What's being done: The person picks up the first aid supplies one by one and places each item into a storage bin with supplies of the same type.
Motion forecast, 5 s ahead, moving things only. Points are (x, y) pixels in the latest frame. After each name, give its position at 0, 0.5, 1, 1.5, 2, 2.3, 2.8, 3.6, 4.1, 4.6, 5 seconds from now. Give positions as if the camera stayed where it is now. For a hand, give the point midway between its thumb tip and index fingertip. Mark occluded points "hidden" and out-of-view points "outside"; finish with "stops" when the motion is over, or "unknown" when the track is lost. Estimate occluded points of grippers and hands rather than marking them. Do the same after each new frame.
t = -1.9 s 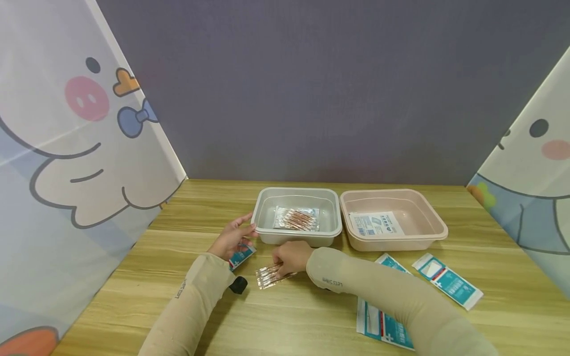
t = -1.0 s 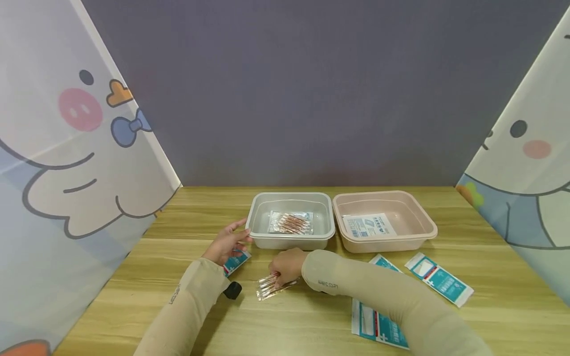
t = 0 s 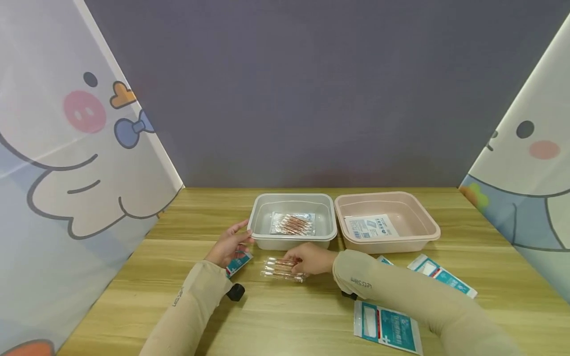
clear pack of iodine cotton swabs: (284, 269) (297, 265) (300, 247) (295, 230) (296, 225) (295, 217) (293, 208) (286, 205) (289, 206) (293, 207) (291, 224)
right hand: (284, 274) (301, 266) (304, 250) (302, 233) (303, 226) (303, 218) (298, 208) (287, 205) (295, 206) (301, 208) (301, 211)

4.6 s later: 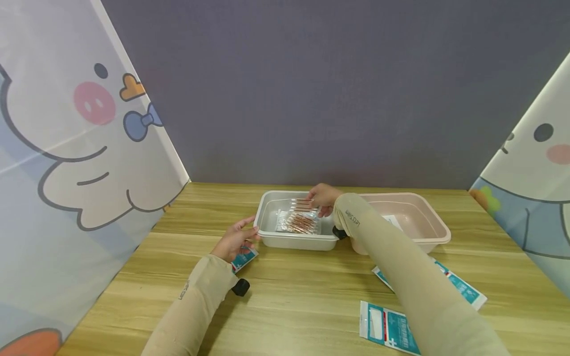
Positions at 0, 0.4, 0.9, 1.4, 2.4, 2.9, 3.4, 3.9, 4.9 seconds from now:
clear pack of iodine cotton swabs: (301, 206) (299, 222) stops
small teal and white dressing packet: (241, 260) (241, 260) (241, 260) (241, 260) (241, 260) (241, 260) (242, 260) (264, 274) (282, 278)
right hand: (308, 206) (308, 209) (297, 220) (285, 229) (265, 270) (240, 291) (239, 289) (270, 298) (276, 279)

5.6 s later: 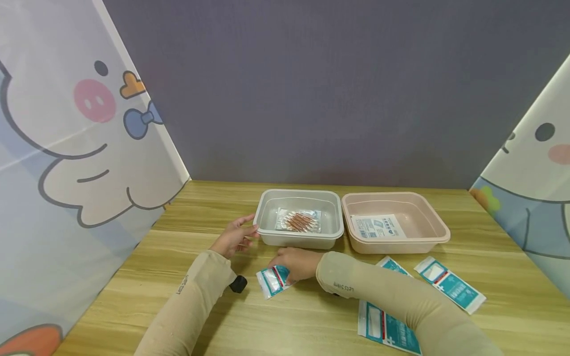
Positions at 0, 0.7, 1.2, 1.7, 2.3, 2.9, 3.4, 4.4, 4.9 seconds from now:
small teal and white dressing packet: (282, 277) (295, 277) (313, 274) (336, 275) (358, 264) (373, 248) (380, 232) (374, 207) (377, 203)
right hand: (275, 284) (284, 272) (306, 266) (331, 266) (356, 253) (375, 235) (385, 220) (381, 196) (380, 192)

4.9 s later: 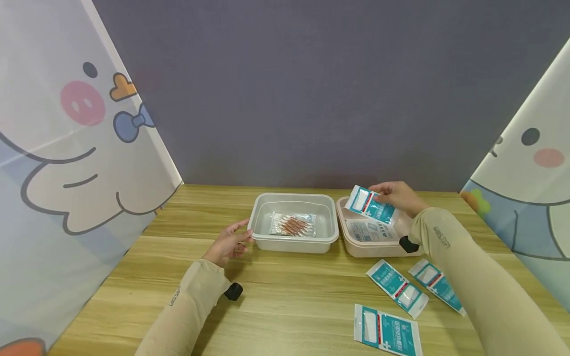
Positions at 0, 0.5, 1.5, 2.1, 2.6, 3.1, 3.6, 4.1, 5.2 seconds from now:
small teal and white dressing packet: (371, 206) (369, 207) (368, 215) (370, 233) stops
right hand: (374, 195) (371, 197) (367, 206) (376, 208) (400, 223) (433, 240) (461, 269) (458, 280) (452, 288)

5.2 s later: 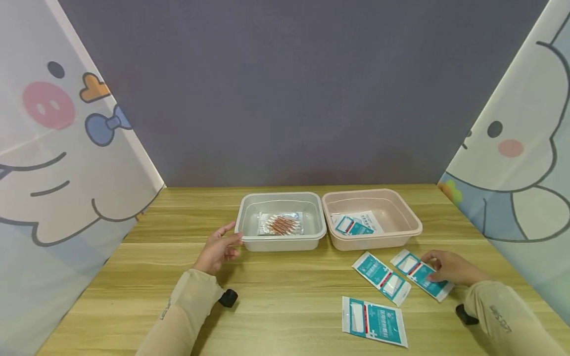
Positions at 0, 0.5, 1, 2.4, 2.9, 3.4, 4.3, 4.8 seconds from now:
teal and white dressing packet: (422, 275) (419, 277) (416, 273) hidden (393, 232) (391, 212) (377, 204) (368, 202)

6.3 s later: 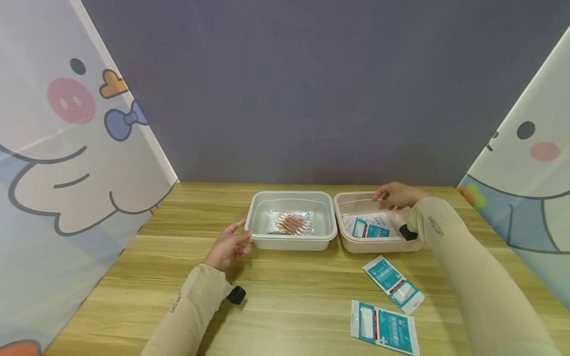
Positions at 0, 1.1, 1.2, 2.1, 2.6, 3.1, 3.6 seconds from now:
right hand: (379, 207) (383, 229) (384, 234) (393, 266) (395, 277) (392, 277) (387, 276)

